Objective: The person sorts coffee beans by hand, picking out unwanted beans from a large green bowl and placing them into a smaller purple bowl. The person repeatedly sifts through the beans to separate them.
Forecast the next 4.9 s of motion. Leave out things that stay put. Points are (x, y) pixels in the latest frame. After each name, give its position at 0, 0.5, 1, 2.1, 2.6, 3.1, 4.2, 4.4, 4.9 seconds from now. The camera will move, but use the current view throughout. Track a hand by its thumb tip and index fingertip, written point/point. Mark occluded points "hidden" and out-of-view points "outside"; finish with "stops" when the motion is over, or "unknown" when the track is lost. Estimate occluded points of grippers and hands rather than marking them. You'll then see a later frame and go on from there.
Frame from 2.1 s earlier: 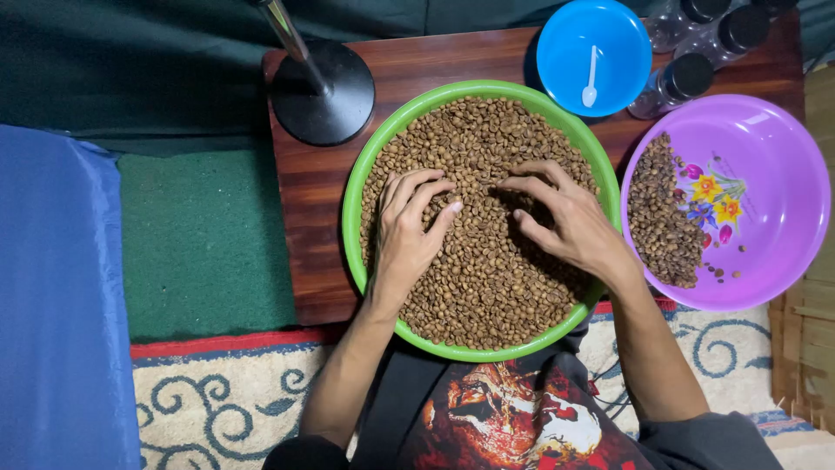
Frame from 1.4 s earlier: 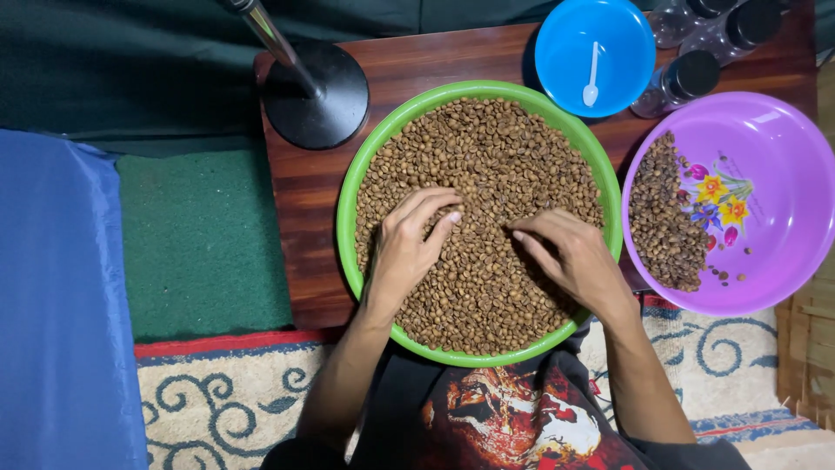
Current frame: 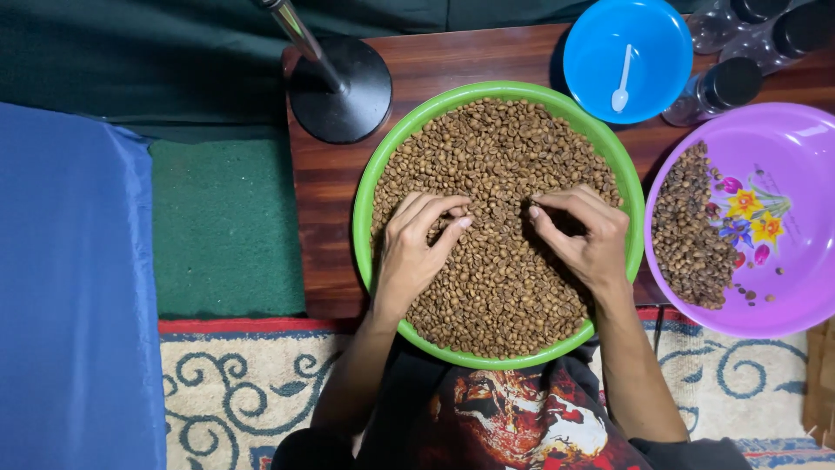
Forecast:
brown coffee bean: (467, 213) (453, 254) (458, 255) hidden hidden hidden hidden hidden hidden
left hand: (468, 220)/(470, 203) (455, 261)/(456, 250) (456, 260)/(460, 255) (696, 269)/(715, 236) (477, 241)/(475, 220) (444, 232)/(446, 219) (450, 274)/(456, 265) (451, 272)/(452, 261) (445, 269)/(448, 260)
right hand: (533, 210)/(535, 201) (541, 207)/(540, 197) (543, 211)/(542, 204) (719, 272)/(724, 260) (546, 262)/(538, 252) (486, 236)/(478, 225) (506, 242)/(504, 233) (510, 259)/(511, 251) (482, 272)/(474, 266)

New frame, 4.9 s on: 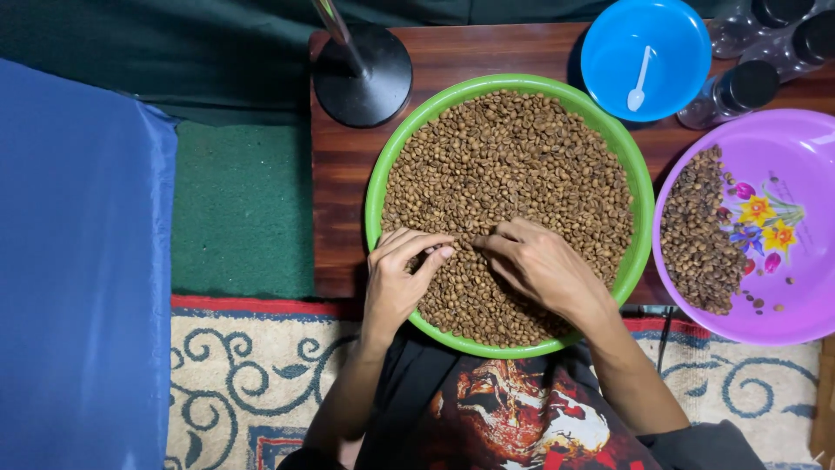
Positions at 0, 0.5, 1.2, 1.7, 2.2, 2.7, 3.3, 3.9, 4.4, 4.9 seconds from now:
left hand: (452, 248)/(456, 239) (483, 251)/(486, 241) (741, 280)/(733, 264) (619, 261)/(617, 224) (524, 258)/(525, 225) (535, 223)/(540, 194) (551, 186)/(555, 157) (532, 151)/(529, 127) (520, 143)/(526, 129) (540, 159)/(541, 149)
right hand: (488, 256)/(481, 251) (525, 250)/(517, 240) (741, 289)/(756, 259) (688, 255)/(693, 239) (587, 214)/(581, 202) (592, 186)/(589, 176) (594, 177)/(596, 171) (569, 148)/(567, 136) (568, 152)/(569, 141) (578, 146)/(582, 138)

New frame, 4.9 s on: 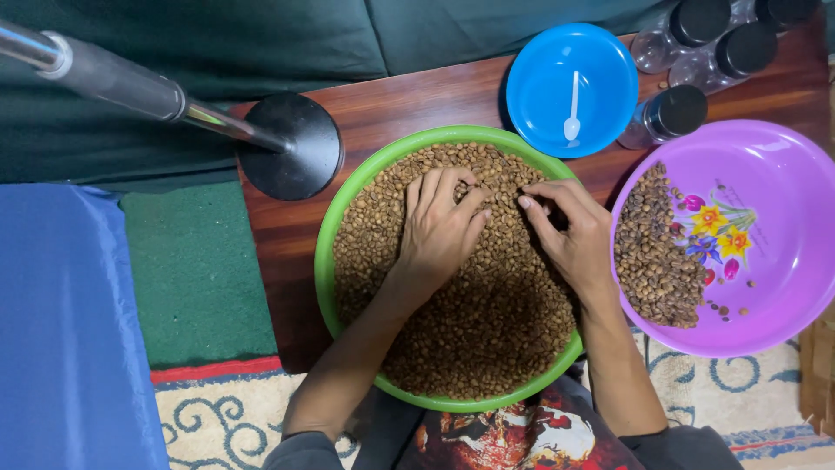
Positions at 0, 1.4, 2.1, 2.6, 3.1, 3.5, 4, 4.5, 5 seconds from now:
left hand: (485, 209)/(486, 198) (674, 281)/(651, 275) (561, 269)/(553, 228) (501, 250)/(502, 217) (456, 198)/(445, 165) (468, 206)/(457, 167) (469, 209)/(458, 170) (466, 206)/(460, 173) (451, 198)/(454, 187)
right hand: (520, 196)/(523, 187) (693, 295)/(705, 268) (573, 280)/(561, 262) (537, 227)/(525, 211) (508, 189)/(500, 156) (501, 179)/(496, 165) (500, 163)/(506, 164) (504, 173)/(509, 173) (518, 194)/(517, 194)

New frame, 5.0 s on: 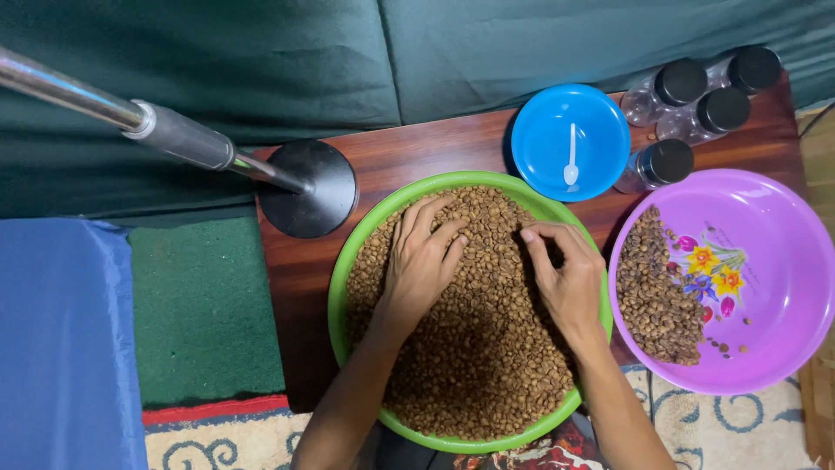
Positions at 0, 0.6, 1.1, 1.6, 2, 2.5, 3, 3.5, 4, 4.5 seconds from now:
small bunch of coffee beans: (524, 230) (538, 230) (544, 229) (532, 228) (520, 234) hidden hidden hidden (509, 235) (515, 229)
left hand: (462, 236)/(464, 225) (472, 233)/(467, 232) (481, 241)/(479, 235) (459, 247)/(471, 246) (462, 255)/(470, 248) (459, 248)/(466, 250) (462, 243)/(464, 239) (469, 244)/(466, 233) (464, 242)/(467, 234) (480, 252)/(486, 244)
right hand: (526, 233)/(525, 233) (543, 230)/(541, 228) (548, 222)/(547, 219) (534, 226)/(539, 223) (519, 233)/(521, 226) (494, 251)/(488, 237) (494, 245)/(489, 238) (496, 246)/(492, 237) (512, 238)/(507, 228) (516, 230)/(514, 223)

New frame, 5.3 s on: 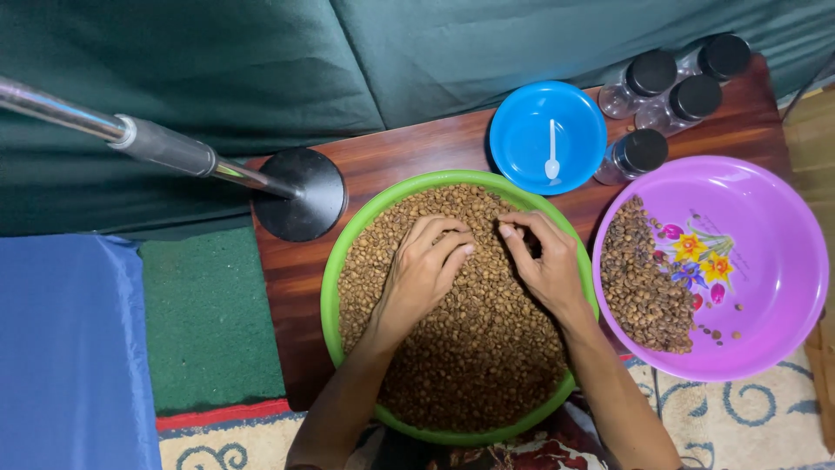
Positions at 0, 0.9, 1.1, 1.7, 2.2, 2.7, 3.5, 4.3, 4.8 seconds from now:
small bunch of coffee beans: (502, 225) (524, 228) (544, 258) (667, 294) hidden hidden hidden hidden hidden
left hand: (471, 246)/(473, 243) (476, 253)/(476, 244) (507, 270)/(504, 260) (637, 306)/(653, 266) (473, 285)/(462, 255) (446, 283)/(445, 262) (383, 275)/(382, 270) (429, 328)/(432, 313) (437, 345)/(439, 337)
right hand: (502, 224)/(500, 217) (521, 228)/(519, 218) (544, 262)/(539, 252) (667, 303)/(664, 287) (523, 319)/(503, 302) (480, 263)/(476, 245) (444, 283)/(454, 276) (466, 334)/(444, 316) (475, 334)/(453, 322)

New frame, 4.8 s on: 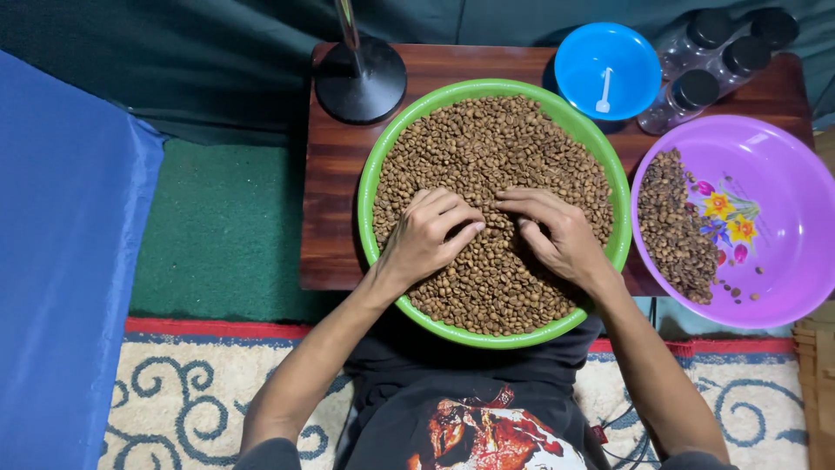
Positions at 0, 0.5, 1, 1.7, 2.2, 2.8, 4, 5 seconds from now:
left hand: (481, 225)/(484, 218) (493, 255)/(491, 250) (489, 211)/(479, 210) (482, 193)/(476, 199) (478, 167)/(477, 169) (484, 162)/(485, 161) (459, 146)/(468, 145) (461, 159)/(457, 162)
right hand: (521, 220)/(500, 209) (514, 263)/(504, 256) (495, 225)/(497, 217) (482, 218)/(490, 216) (496, 207)/(488, 191) (487, 173)/(482, 169) (505, 167)/(496, 170) (500, 161)/(493, 159)

